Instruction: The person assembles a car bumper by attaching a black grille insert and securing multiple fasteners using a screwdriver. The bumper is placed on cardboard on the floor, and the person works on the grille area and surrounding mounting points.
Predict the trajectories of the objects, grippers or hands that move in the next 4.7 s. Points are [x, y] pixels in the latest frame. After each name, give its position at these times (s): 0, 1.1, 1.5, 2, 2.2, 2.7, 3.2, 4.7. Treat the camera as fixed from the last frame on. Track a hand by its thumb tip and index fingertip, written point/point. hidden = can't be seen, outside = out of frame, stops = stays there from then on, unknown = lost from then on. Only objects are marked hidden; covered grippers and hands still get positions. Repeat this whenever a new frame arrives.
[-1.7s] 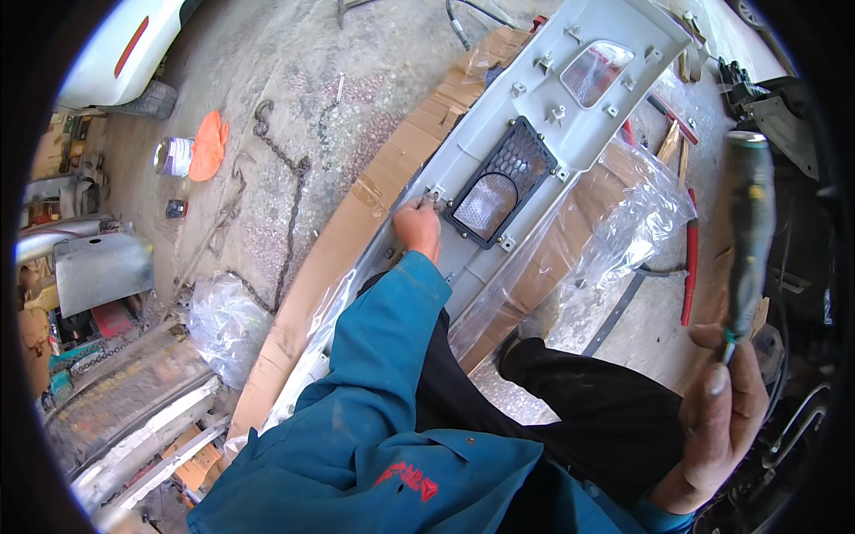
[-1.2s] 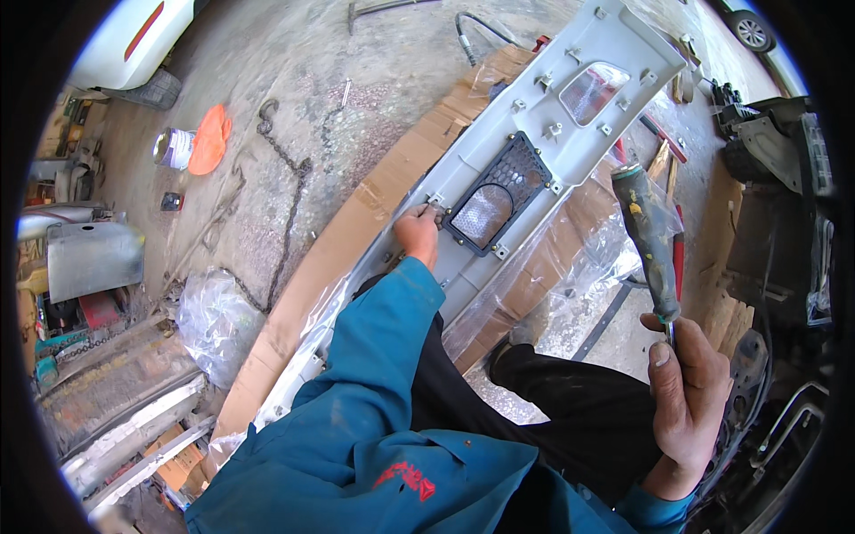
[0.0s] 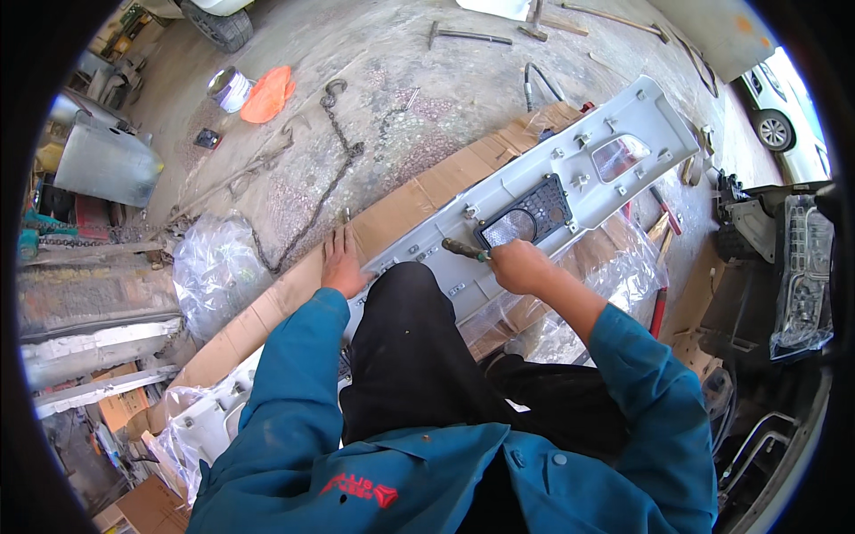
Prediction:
screwdriver with dark green handle: [468, 251] [467, 247] [458, 252] [569, 238] [610, 266] [595, 274] [584, 274] [568, 285]
small metal clip: hidden hidden hidden hidden hidden hidden [475, 255] [500, 276]
left hand: [371, 271]/[346, 225] [375, 271]/[350, 227] [377, 269]/[353, 226] [372, 265]/[349, 228] [366, 300]/[362, 287] [372, 286]/[367, 282] [478, 246]/[480, 245] [503, 278]/[502, 274]
right hand: [501, 267]/[504, 269] [500, 257]/[507, 262] [501, 254]/[508, 257] [601, 262]/[606, 266] [629, 297]/[623, 307] [608, 301]/[598, 309] [590, 302]/[580, 306] [568, 314]/[560, 318]

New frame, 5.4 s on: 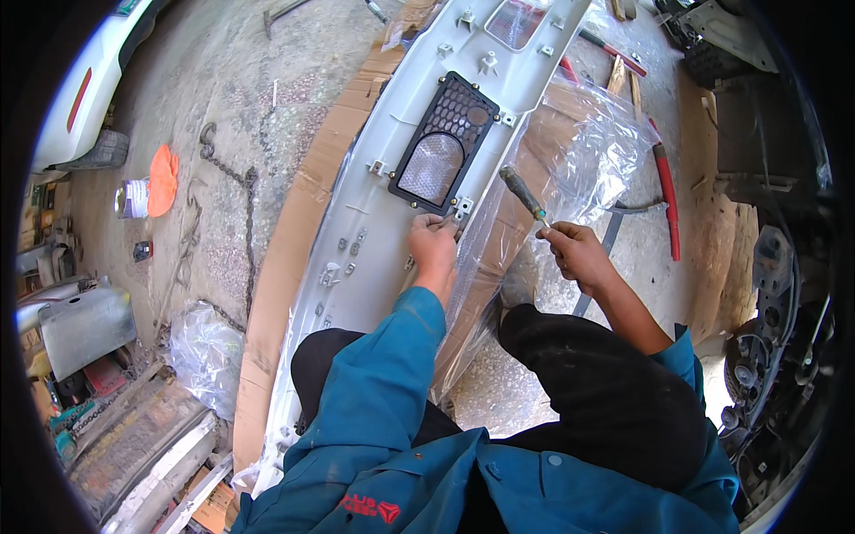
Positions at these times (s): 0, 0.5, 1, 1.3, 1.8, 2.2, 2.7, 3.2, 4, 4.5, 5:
screwdriver with dark green handle: [525, 196] [524, 200] [522, 208] [503, 253] [483, 248] [488, 232] [480, 242] [471, 239] [479, 245] [486, 225] [482, 243]
small metal clip: [448, 223] [452, 218] [463, 204] [465, 200] stops
left hand: [453, 219]/[442, 215] [457, 215]/[449, 213] [459, 209]/[462, 205] [455, 202]/[460, 199] [455, 199]/[459, 194] [453, 199]/[455, 193] [438, 196]/[438, 191] [424, 202]/[434, 186] stops
right hand: [545, 232]/[541, 243] [545, 235]/[539, 246] [548, 237]/[546, 248] [540, 268]/[546, 270] [522, 268]/[522, 275] [516, 248]/[512, 248] [515, 258]/[510, 261] [514, 244]/[508, 249] [513, 264]/[508, 257] [511, 255]/[506, 250] [517, 248]/[512, 249]

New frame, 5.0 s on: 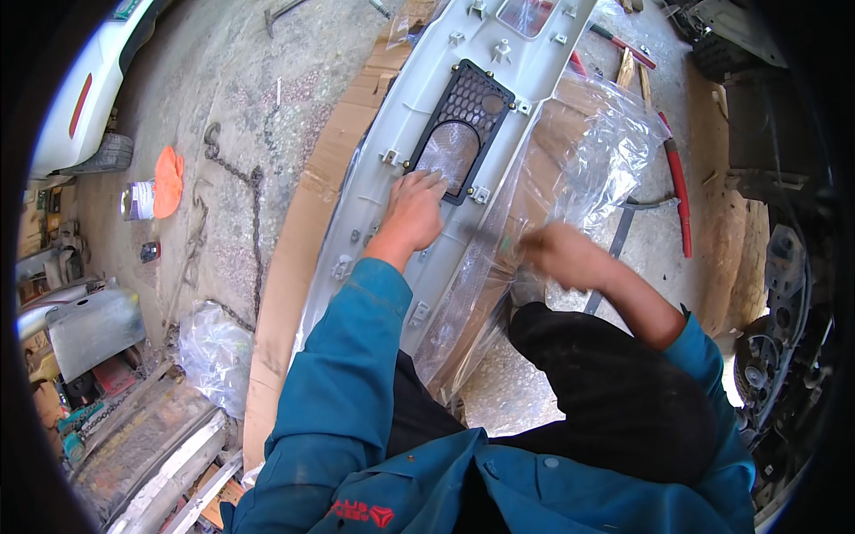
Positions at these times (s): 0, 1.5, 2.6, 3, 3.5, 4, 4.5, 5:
screwdriver with dark green handle: [492, 240] [592, 246] [616, 237] [604, 165] [568, 120] [567, 121] [518, 139] [503, 203]
light grey bumper with black grille insert: [371, 230] [371, 230] [371, 230] [371, 230] [371, 230] [385, 282] [390, 262] [362, 288]
bunch of small metal clips: hidden [366, 249] [371, 231] [303, 317] [341, 305] [329, 340] hidden hidden
right hand: [528, 246]/[523, 246] [582, 282]/[579, 290] [594, 268]/[590, 273] [596, 196]/[591, 213] [566, 149]/[561, 160] [543, 138]/[537, 148] [504, 175]/[508, 184] [508, 241]/[510, 254]

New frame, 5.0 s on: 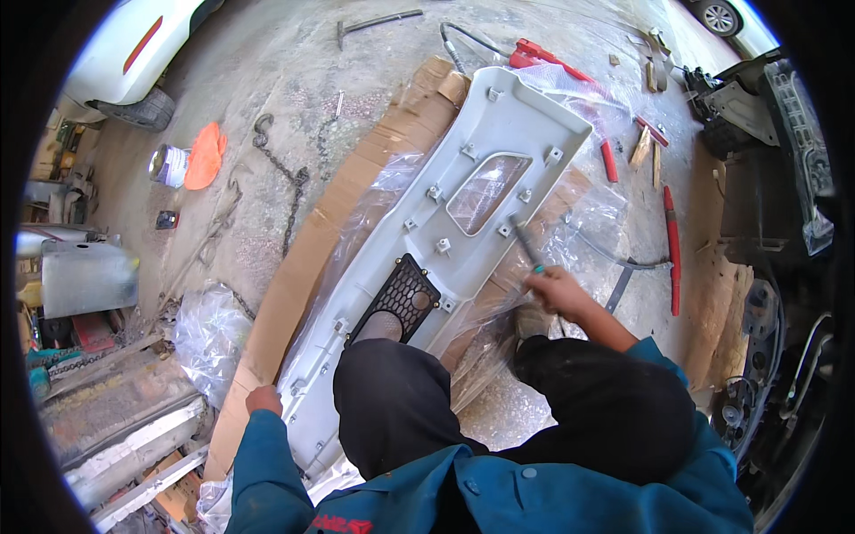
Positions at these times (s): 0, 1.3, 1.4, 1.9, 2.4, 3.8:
screwdriver with dark green handle: [528, 247] hidden hidden hidden [570, 271] [570, 271]
light grey bumper with black grille insert: [374, 307] [427, 256] stops
bunch of small metal clips: hidden [483, 249] [510, 217] [522, 219] [513, 234] hidden
left hand: [278, 393]/[272, 395] [471, 248]/[480, 248] [435, 238]/[442, 235] [374, 223]/[372, 231] [375, 220]/[374, 233] [366, 222]/[362, 233]
right hand: [529, 279]/[528, 291] [496, 243]/[493, 237] [510, 218]/[506, 217] [522, 218]/[515, 219] [507, 235]/[511, 233] [494, 243]/[490, 242]

